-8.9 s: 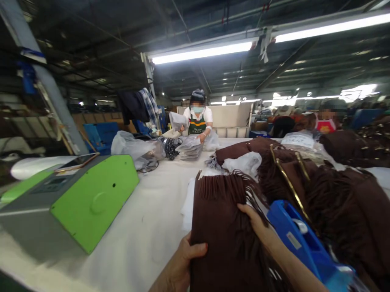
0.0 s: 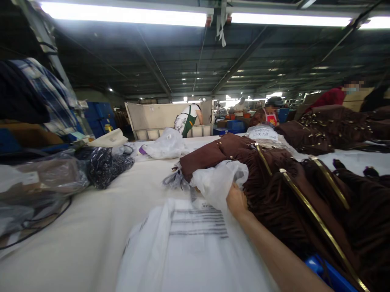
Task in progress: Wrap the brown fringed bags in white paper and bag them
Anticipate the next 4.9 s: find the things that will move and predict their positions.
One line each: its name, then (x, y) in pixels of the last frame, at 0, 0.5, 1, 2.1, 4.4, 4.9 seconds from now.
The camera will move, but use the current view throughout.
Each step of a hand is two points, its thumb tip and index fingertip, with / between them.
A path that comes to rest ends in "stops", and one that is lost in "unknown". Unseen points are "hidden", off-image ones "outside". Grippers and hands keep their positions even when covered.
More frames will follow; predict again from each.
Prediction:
small clear plastic bag: hidden (232, 201) outside hidden hidden hidden
right hand: (225, 189)/(228, 185) (227, 182)/(230, 184) outside unknown

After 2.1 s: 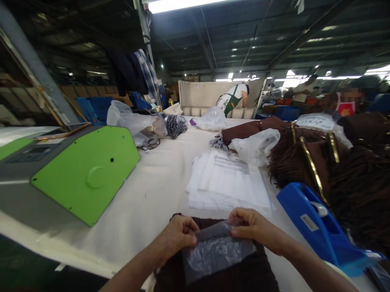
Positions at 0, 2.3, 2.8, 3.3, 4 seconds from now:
small clear plastic bag: (216, 250) (227, 227) stops
brown cardboard hang tag: hidden hidden (179, 281) (170, 286) hidden
left hand: (200, 243)/(200, 238) (159, 271)/(162, 267) outside/(173, 276) (172, 265)/(170, 256) (167, 254)/(164, 254)

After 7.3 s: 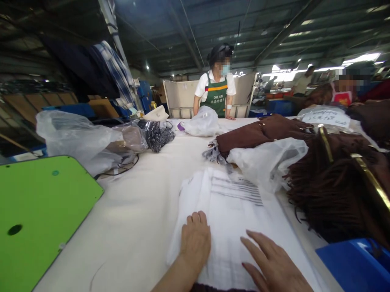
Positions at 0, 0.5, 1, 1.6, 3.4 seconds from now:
white printed wrapping sheet: (244, 219) (244, 219) (244, 219) (244, 219) (229, 228)
left hand: (202, 227)/(202, 217) (184, 228)/(189, 220) (213, 259)/(204, 234) (228, 265)/(217, 242) (169, 254)/(169, 257)

